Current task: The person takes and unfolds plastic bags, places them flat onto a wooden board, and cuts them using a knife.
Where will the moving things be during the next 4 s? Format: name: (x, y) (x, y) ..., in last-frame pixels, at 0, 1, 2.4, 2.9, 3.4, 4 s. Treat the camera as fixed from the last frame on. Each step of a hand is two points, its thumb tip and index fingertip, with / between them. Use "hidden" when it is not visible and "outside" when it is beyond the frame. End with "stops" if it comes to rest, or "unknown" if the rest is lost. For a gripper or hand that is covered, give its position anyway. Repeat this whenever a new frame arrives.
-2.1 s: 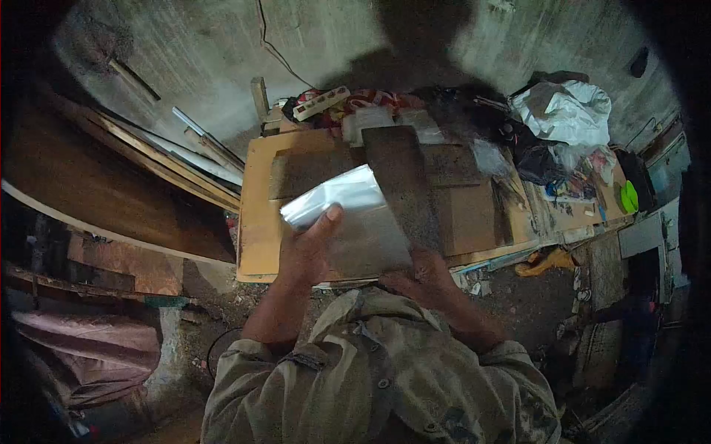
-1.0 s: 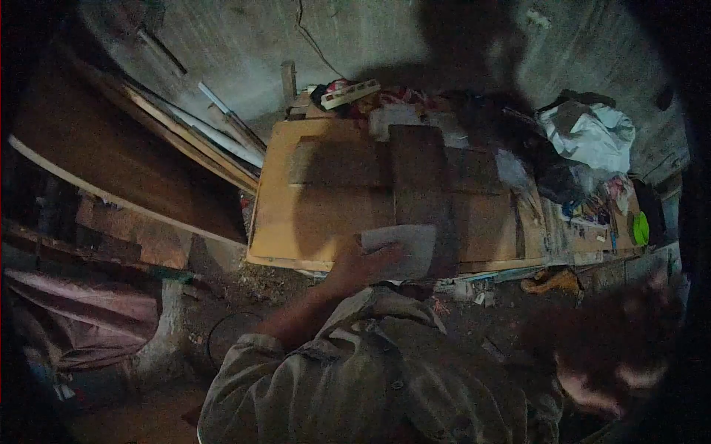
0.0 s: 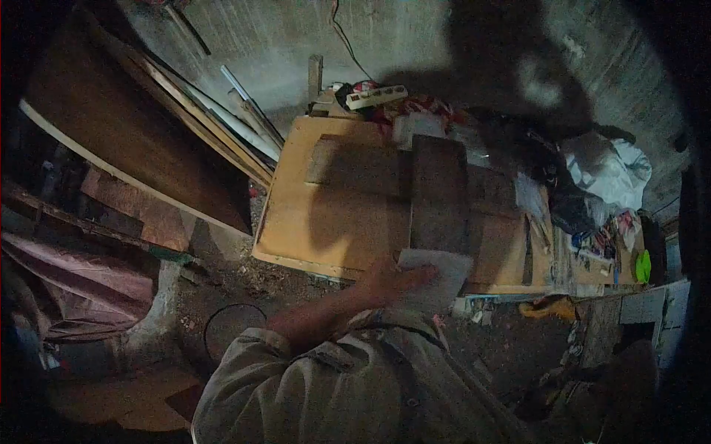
stack of clear plastic bags: (431, 280) (427, 268) (446, 254) (440, 245) (441, 229) (439, 229)
left hand: (437, 270)/(429, 270) (424, 261)/(417, 261) (443, 249)/(435, 250) (442, 232)/(433, 234) (445, 233)/(443, 213) (443, 238)/(447, 216)
right hand: (449, 314)/(448, 291) (454, 296)/(452, 271) (470, 235)/(468, 240) (463, 221)/(463, 226) (455, 211)/(460, 210) (458, 206)/(460, 208)

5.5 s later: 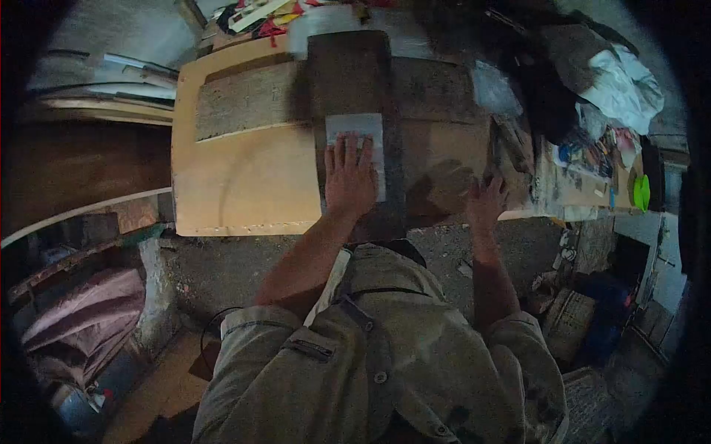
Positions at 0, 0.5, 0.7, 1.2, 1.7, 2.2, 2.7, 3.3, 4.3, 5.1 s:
dark-handled knife: (490, 169) (496, 172) (490, 173) (428, 140) (391, 100) (388, 93) (369, 108) (369, 111) (355, 115) (391, 112)
right hand: (475, 178)/(492, 168) (491, 189)/(506, 177) (484, 200)/(498, 188) (452, 167)/(462, 147) (418, 81)/(421, 64) (457, 95)/(399, 70) (425, 110)/(377, 94) (434, 109)/(378, 97) (428, 127)/(368, 104) (471, 122)/(417, 101)

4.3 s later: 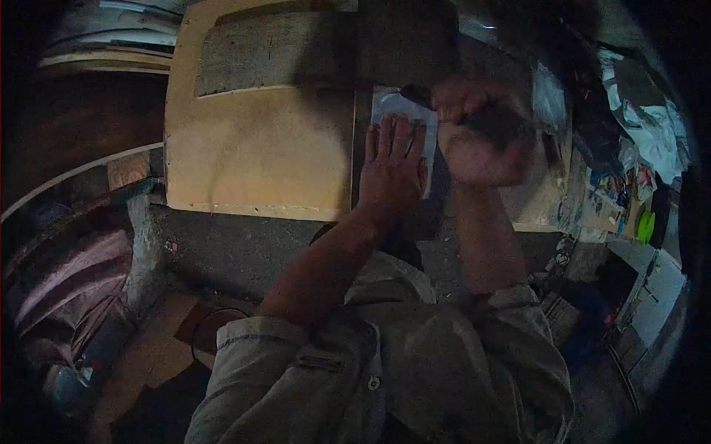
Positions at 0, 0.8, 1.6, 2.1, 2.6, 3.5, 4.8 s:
dark-handled knife: (450, 109) (487, 113) (473, 128) (487, 125) (493, 130) (441, 133) (464, 159)
left hand: (421, 158)/(420, 123) (422, 159)/(422, 124) (424, 159)/(419, 127) (423, 160)/(421, 124) (422, 162)/(424, 127) (419, 181)/(421, 148) (419, 180)/(420, 151)
right hand: (548, 164)/(482, 104) (579, 167)/(528, 116) (565, 183)/(495, 123) (570, 172)/(519, 122) (561, 170)/(519, 125) (537, 209)/(467, 140) (566, 242)/(499, 170)

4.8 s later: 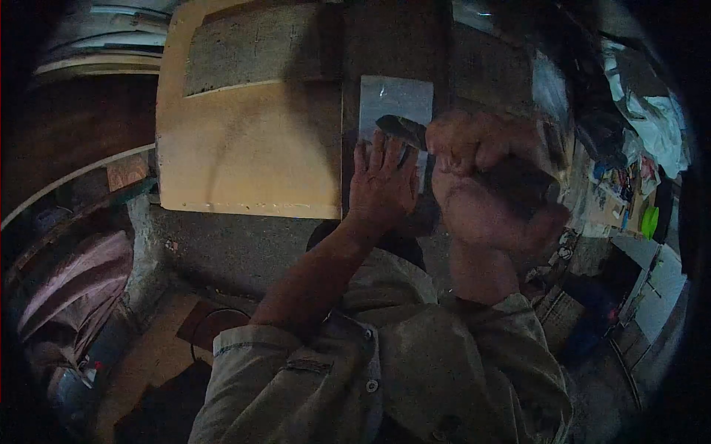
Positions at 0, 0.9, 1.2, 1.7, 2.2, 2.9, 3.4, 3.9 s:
dark-handled knife: (449, 150) (478, 146) (494, 148) (484, 153) (406, 156) (471, 176) (489, 172) (428, 197)
left hand: (412, 174)/(412, 143) (414, 171)/(416, 136) (412, 171)/(416, 135) (410, 195)/(414, 163) (414, 196)/(414, 165) (413, 193)/(416, 159) (411, 192)/(418, 160) (409, 203)/(409, 180)
right hand: (569, 244)/(489, 161) (584, 209)/(512, 149) (578, 216)/(520, 156) (559, 236)/(500, 156) (529, 225)/(438, 168) (556, 232)/(490, 169) (562, 222)/(510, 175) (531, 265)/(453, 208)

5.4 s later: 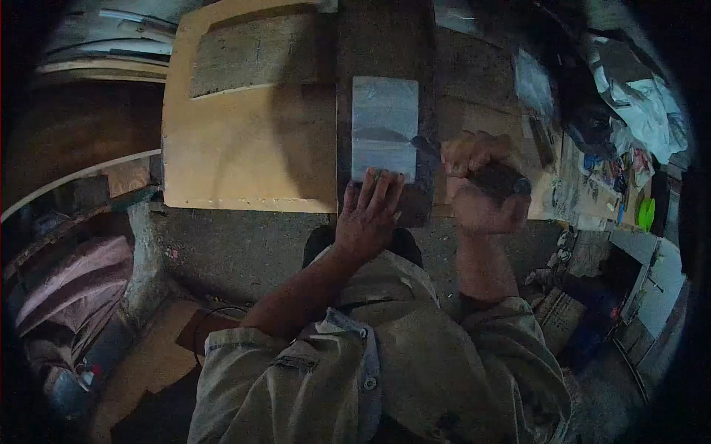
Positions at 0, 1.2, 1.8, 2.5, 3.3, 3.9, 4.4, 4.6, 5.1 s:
dark-handled knife: (455, 159) (435, 177) (455, 182) (390, 191) (443, 195) (454, 204) (417, 210) (413, 204) (406, 207)
left hand: (396, 215)/(400, 181) (402, 217)/(399, 181) (398, 221)/(398, 185) (401, 224)/(398, 193) (398, 222)/(400, 188) (399, 223)/(398, 189) (397, 224)/(396, 191) (393, 224)/(392, 194) (363, 164)/(369, 128)
right hand: (530, 206)/(475, 162) (509, 223)/(453, 182) (526, 225)/(481, 177) (478, 234)/(409, 193) (518, 240)/(468, 206) (518, 255)/(472, 209) (492, 268)/(438, 214) (483, 257)/(423, 211) (477, 259)/(417, 212)

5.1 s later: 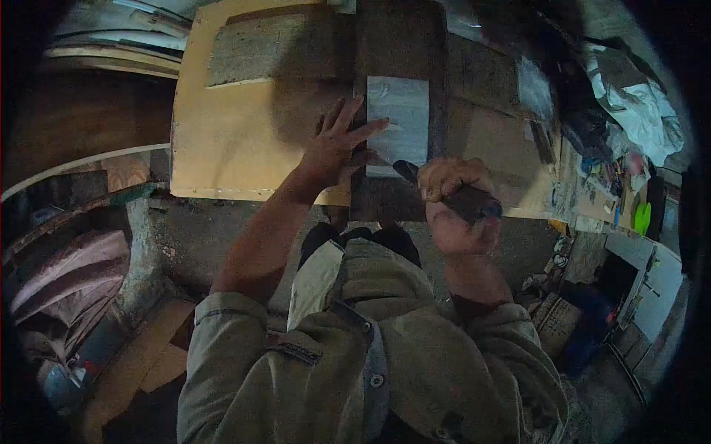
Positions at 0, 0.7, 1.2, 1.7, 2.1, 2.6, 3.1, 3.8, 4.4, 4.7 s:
stack of clear plastic bags: (398, 127) (397, 126) (398, 128) (398, 128) (398, 128) (399, 127) (398, 127) (399, 127) (415, 132) (416, 131)
dark-handled knife: (433, 184) (413, 204) (436, 200) (469, 203) (466, 200) (467, 187) (433, 183) (458, 147) (448, 152) (449, 149)
left hand: (378, 157)/(385, 122) (377, 158)/(385, 121) (383, 164)/(385, 124) (377, 155)/(383, 122) (377, 156)/(385, 123) (372, 154)/(385, 121) (376, 158)/(383, 123) (376, 166)/(376, 127) (409, 195)/(426, 157) (423, 180)/(416, 137)
right hand: (499, 231)/(442, 191) (480, 243)/(425, 208) (492, 238)/(458, 194) (519, 260)/(485, 212) (512, 239)/(483, 197) (536, 236)/(492, 197) (493, 219)/(445, 187) (443, 143)/(461, 134) (436, 161)/(454, 155) (439, 157)/(454, 148)

